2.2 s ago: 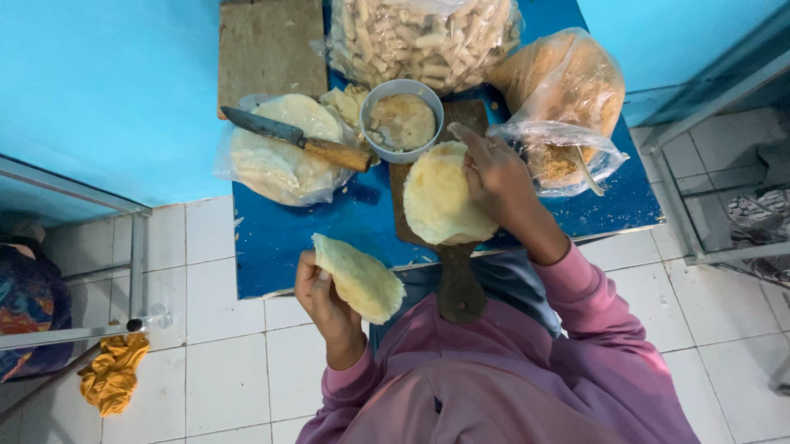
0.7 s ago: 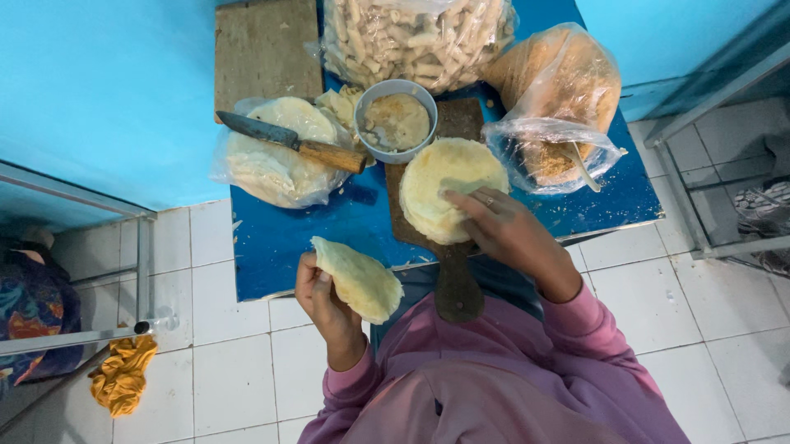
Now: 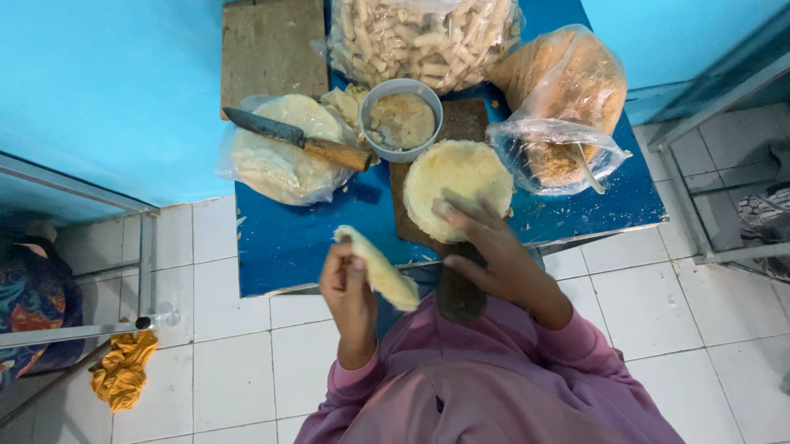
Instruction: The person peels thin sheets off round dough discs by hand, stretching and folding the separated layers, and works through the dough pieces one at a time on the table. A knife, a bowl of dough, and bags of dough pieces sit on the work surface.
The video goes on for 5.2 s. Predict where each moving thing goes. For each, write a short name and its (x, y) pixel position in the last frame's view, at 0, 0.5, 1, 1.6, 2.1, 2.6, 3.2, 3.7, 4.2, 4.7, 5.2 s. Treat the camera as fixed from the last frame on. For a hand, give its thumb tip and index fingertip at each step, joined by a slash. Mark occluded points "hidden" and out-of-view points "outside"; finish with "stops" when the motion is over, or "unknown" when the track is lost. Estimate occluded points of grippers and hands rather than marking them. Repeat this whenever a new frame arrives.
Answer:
thin layered dough disc: (378, 269) (422, 254) (400, 281) (292, 277) (299, 279) (401, 259) (413, 251) (420, 265) (364, 274) (324, 291) (337, 289)
thin round dough sheet: hidden hidden (457, 266) (617, 208) (459, 188) (458, 187) (458, 187) (458, 187) (458, 187) (458, 187) hidden
thin round dough sheet: hidden hidden hidden hidden hidden hidden hidden hidden (469, 256) (501, 203) (461, 187)
left hand: (360, 256)/(360, 254) (421, 261)/(418, 245) (365, 275)/(374, 259) (262, 293)/(269, 250) (265, 290)/(274, 250) (395, 257)/(387, 240) (416, 259)/(409, 251) (425, 266)/(427, 275) (312, 274)/(328, 253) (282, 294)/(282, 281) (297, 287)/(315, 269)
right hand: (447, 264)/(441, 214) (443, 268)/(462, 223) (477, 250)/(492, 194) (634, 203)/(705, 161) (439, 209)/(421, 176) (436, 268)/(446, 217) (435, 268)/(448, 227) (436, 269)/(439, 217) (511, 238)/(506, 194) (517, 186)/(519, 161) (430, 229)/(435, 185)

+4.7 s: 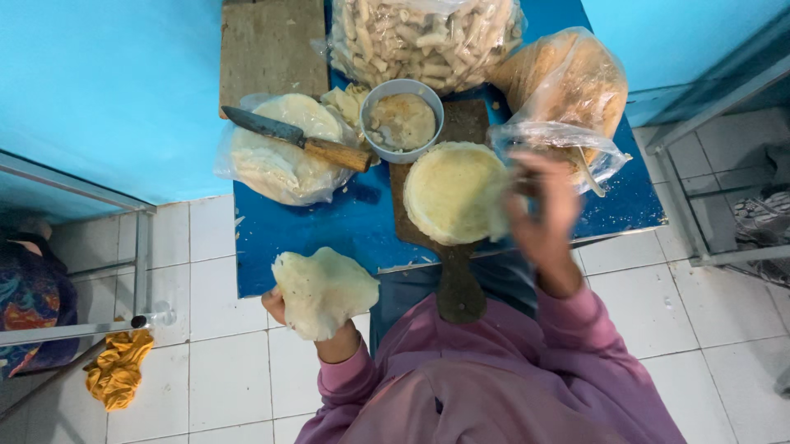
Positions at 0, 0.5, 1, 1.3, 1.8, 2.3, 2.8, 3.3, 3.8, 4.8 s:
thin layered dough disc: (322, 291) (335, 290) (360, 288) (360, 287) (360, 291) (433, 290) (463, 191) stops
thin round dough sheet: (500, 205) (461, 189) (460, 189) (456, 192) (456, 198) (459, 188) hidden hidden hidden hidden
left hand: (279, 295)/(280, 281) (294, 287)/(313, 270) (323, 280)/(335, 265) (323, 277)/(336, 268) (325, 279)/(341, 272) (400, 264)/(407, 269) (431, 188)/(416, 158) (432, 200)/(419, 173) (429, 207)/(420, 180) (426, 215)/(416, 184)
right hand: (516, 188)/(518, 163) (429, 230)/(434, 186) (436, 206)/(438, 180) (457, 193)/(450, 176) (431, 167)/(418, 152) (477, 285)/(441, 218) (475, 172)/(473, 124) (475, 168)/(476, 142) (487, 166)/(481, 131) (383, 169)/(398, 78)

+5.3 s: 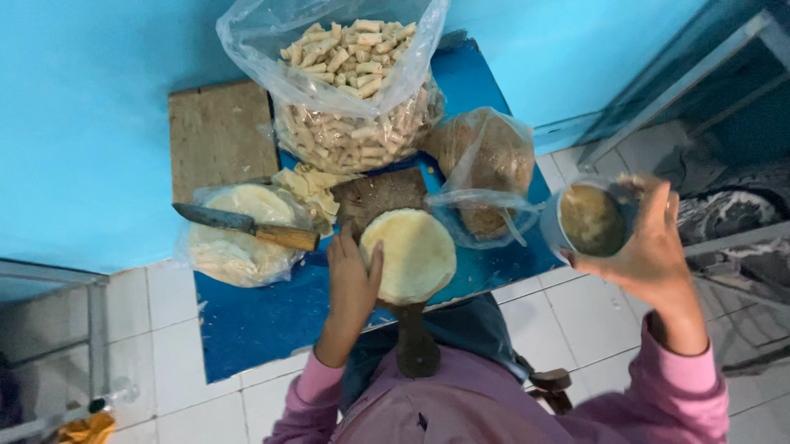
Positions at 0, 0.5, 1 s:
small round plastic bowl of dough: (588, 221) (551, 236) (552, 237)
left hand: (380, 247)/(351, 226) (389, 242)/(368, 229) (377, 227)/(363, 204)
right hand: (569, 265)/(628, 185) (541, 273)/(564, 205) (542, 278)/(559, 203)

